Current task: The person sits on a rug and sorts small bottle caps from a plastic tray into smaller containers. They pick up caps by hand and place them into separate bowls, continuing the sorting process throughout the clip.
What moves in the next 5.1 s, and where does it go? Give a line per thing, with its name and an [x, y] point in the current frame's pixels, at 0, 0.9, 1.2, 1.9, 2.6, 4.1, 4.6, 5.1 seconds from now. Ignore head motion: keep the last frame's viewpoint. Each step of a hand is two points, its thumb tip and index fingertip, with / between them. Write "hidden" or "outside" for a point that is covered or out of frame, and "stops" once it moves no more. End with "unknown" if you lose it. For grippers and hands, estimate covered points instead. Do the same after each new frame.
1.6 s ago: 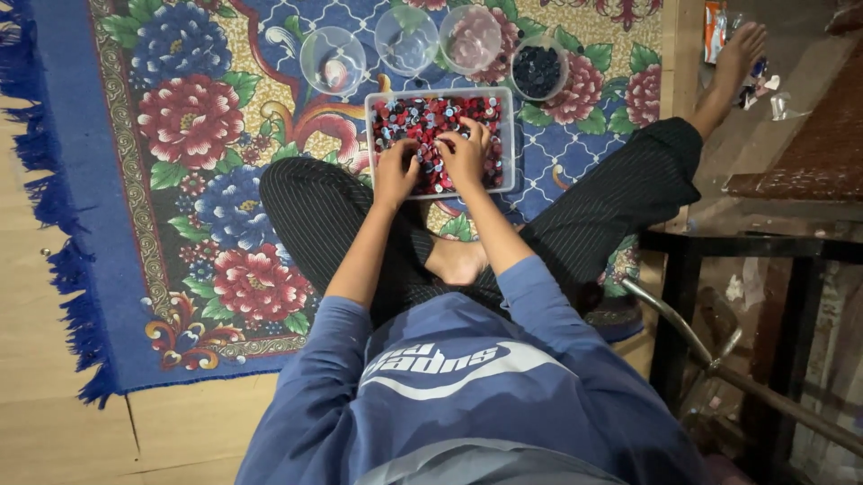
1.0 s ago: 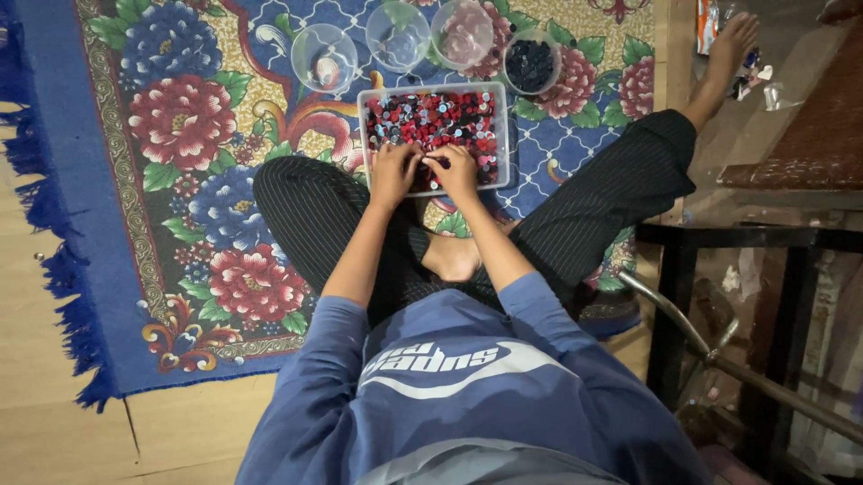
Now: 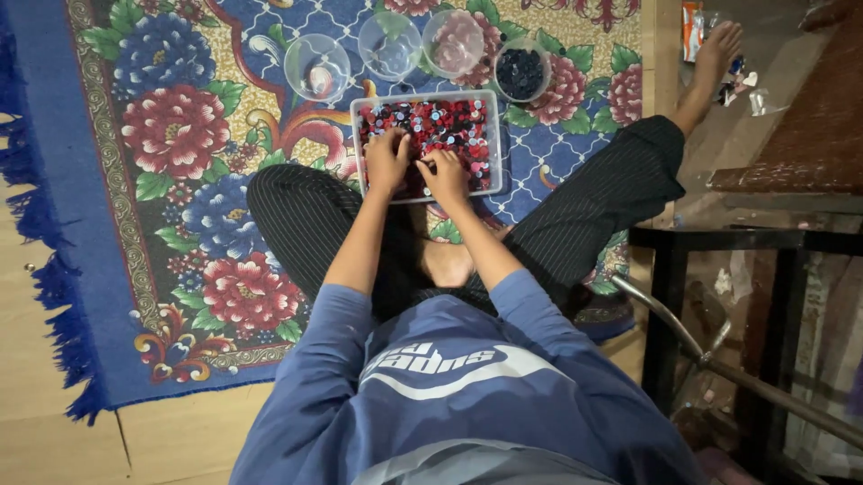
small dark cap: [419, 162] [513, 79] hidden hidden hidden hidden hidden hidden
left hand: [409, 136]/[406, 133] [406, 152]/[408, 148] [409, 154]/[411, 150] [405, 153]/[407, 146] [416, 161]/[414, 153] [421, 196]/[406, 151] [396, 166]/[395, 142] [401, 162]/[400, 143]
right hand: [417, 164]/[425, 161] [499, 81]/[521, 67] [410, 162]/[418, 142] [423, 157]/[424, 148] [420, 159]/[420, 153] [410, 190]/[433, 171] [443, 137]/[448, 127] [442, 158]/[445, 141]

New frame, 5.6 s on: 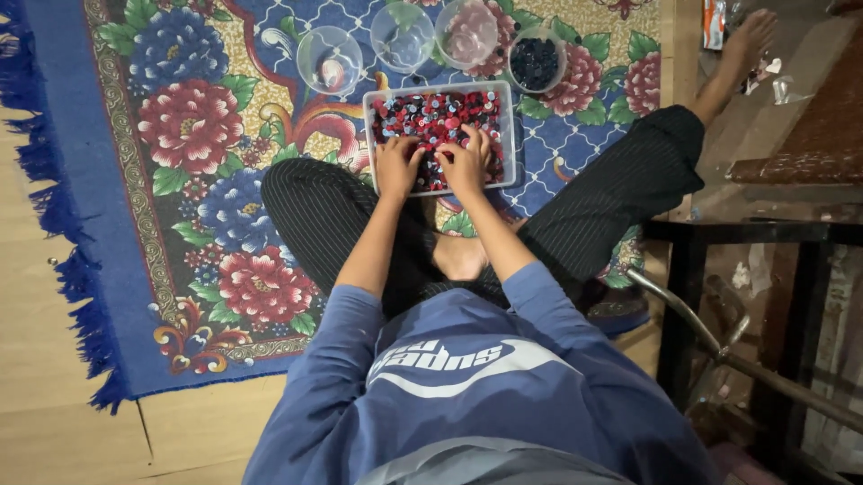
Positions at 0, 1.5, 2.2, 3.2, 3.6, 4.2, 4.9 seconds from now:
small dark cap: hidden [430, 163] [441, 151] [451, 146] [511, 86] hidden hidden
left hand: [423, 150]/[418, 141] [428, 170]/[420, 160] [433, 140]/[424, 131] [416, 145]/[416, 141] [416, 145]/[416, 141] [422, 148]/[423, 140] [426, 149]/[428, 142]
right hand: [436, 155]/[439, 151] [433, 169]/[431, 156] [440, 153]/[439, 148] [452, 149]/[448, 143] [508, 94]/[506, 85] [420, 148]/[419, 137] [431, 150]/[431, 141]

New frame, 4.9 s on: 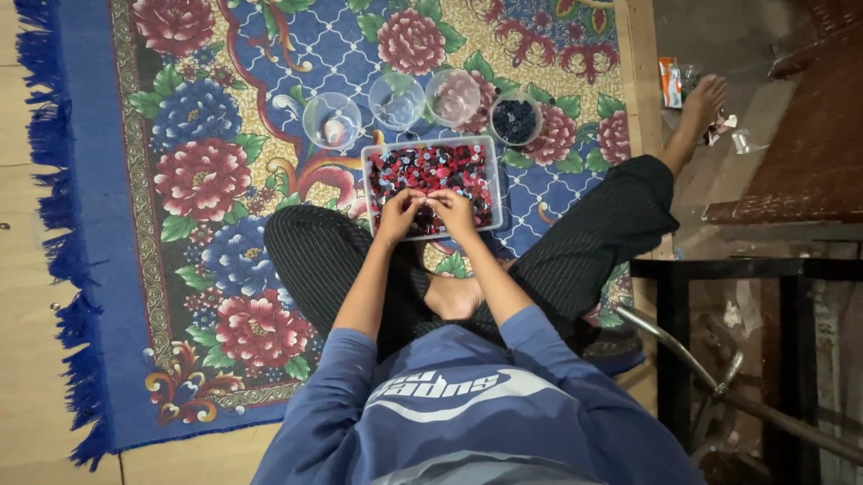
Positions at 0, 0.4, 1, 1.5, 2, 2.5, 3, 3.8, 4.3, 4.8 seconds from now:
small dark cap: [426, 198] [431, 195] [439, 190] [433, 194] [432, 194] [430, 193] [428, 195] [437, 194] [440, 187] hidden
right hand: [429, 198]/[429, 190] [433, 197]/[431, 189] [441, 191]/[439, 182] [436, 196]/[433, 187] [435, 197]/[431, 188] [435, 196]/[431, 188] [430, 198]/[429, 191] [436, 195]/[435, 190] [439, 189]/[439, 184] [484, 158]/[503, 140]

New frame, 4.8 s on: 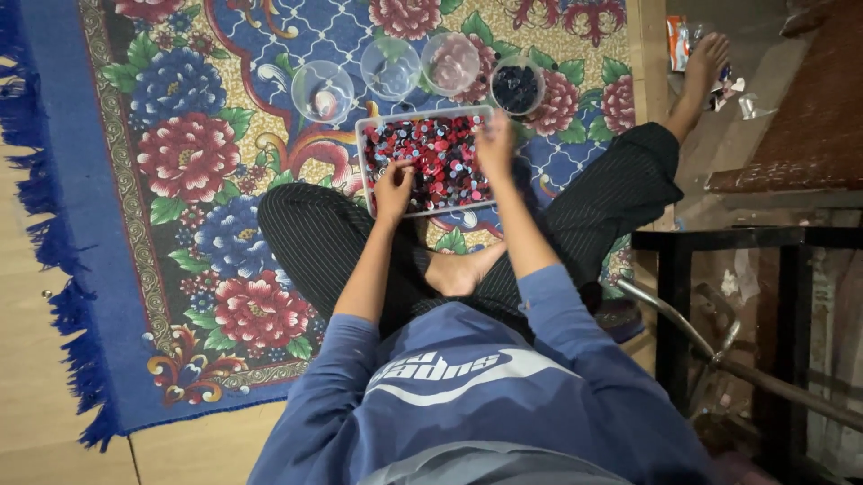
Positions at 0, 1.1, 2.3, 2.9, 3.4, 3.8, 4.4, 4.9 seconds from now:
left hand: [411, 169]/[411, 160] [385, 173]/[386, 152] [426, 167]/[401, 152] [396, 175]/[394, 161] [398, 175]/[398, 162] [398, 173]/[400, 163] [413, 160]/[409, 149] [411, 156]/[407, 152]
right hand: [476, 127]/[497, 107] [450, 169]/[458, 142] [429, 154]/[429, 158] [441, 168]/[436, 160] [406, 158]/[402, 144] [417, 157]/[416, 151] [426, 173]/[424, 168] [426, 173]/[423, 168]

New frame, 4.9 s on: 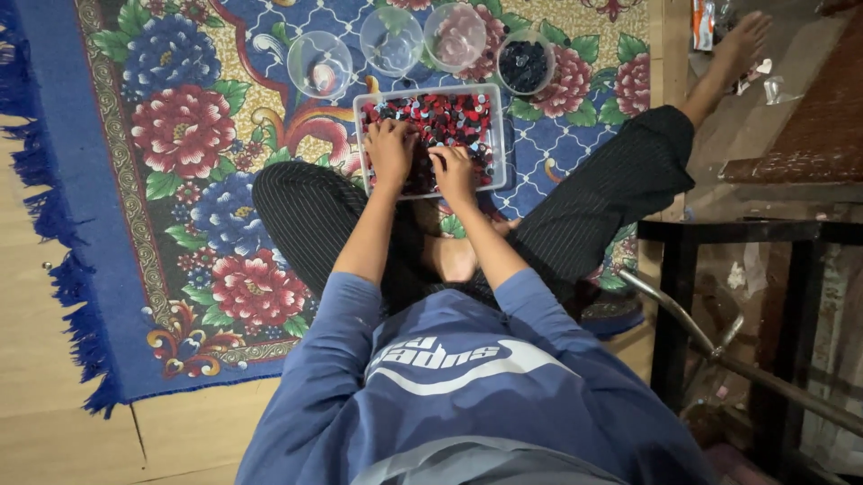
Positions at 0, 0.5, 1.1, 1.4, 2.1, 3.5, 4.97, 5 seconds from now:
small dark cap: [431, 152] [427, 153] [427, 158] [431, 157] [523, 76] hidden hidden hidden
left hand: [416, 136]/[413, 132] [414, 149]/[412, 142] [425, 162]/[423, 156] [429, 165]/[429, 159] [430, 169]/[429, 156] [421, 160]/[419, 152] [429, 155]/[428, 147] [428, 155]/[427, 147]
right hand: [431, 155]/[428, 150] [426, 156]/[427, 149] [427, 164]/[426, 152] [432, 163]/[428, 151] [517, 81]/[525, 73] [435, 154]/[429, 147] [453, 144]/[442, 140] [452, 145]/[442, 141]

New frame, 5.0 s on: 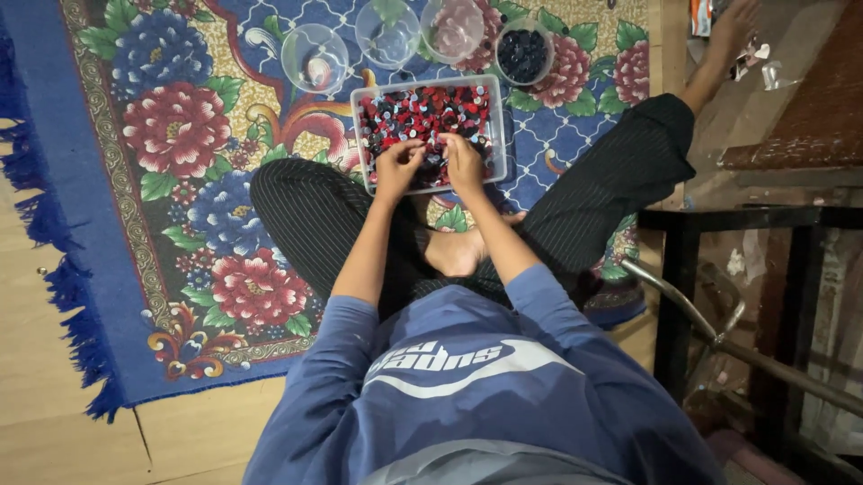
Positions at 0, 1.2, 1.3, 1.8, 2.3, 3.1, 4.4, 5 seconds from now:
small dark cap: [441, 137] [431, 151] [431, 151] [427, 156] hidden hidden hidden hidden
left hand: [426, 150]/[425, 142] [433, 157]/[431, 147] [433, 155]/[432, 145] [425, 161]/[427, 151] [426, 160]/[427, 146] [429, 168]/[422, 144] [416, 148]/[411, 136] [417, 152]/[407, 150]
right hand: [450, 139]/[440, 135] [435, 156]/[432, 141] [436, 154]/[433, 142] [428, 159]/[427, 151] [460, 126]/[461, 123] [430, 160]/[447, 132] [431, 150]/[430, 141] [428, 152]/[440, 148]

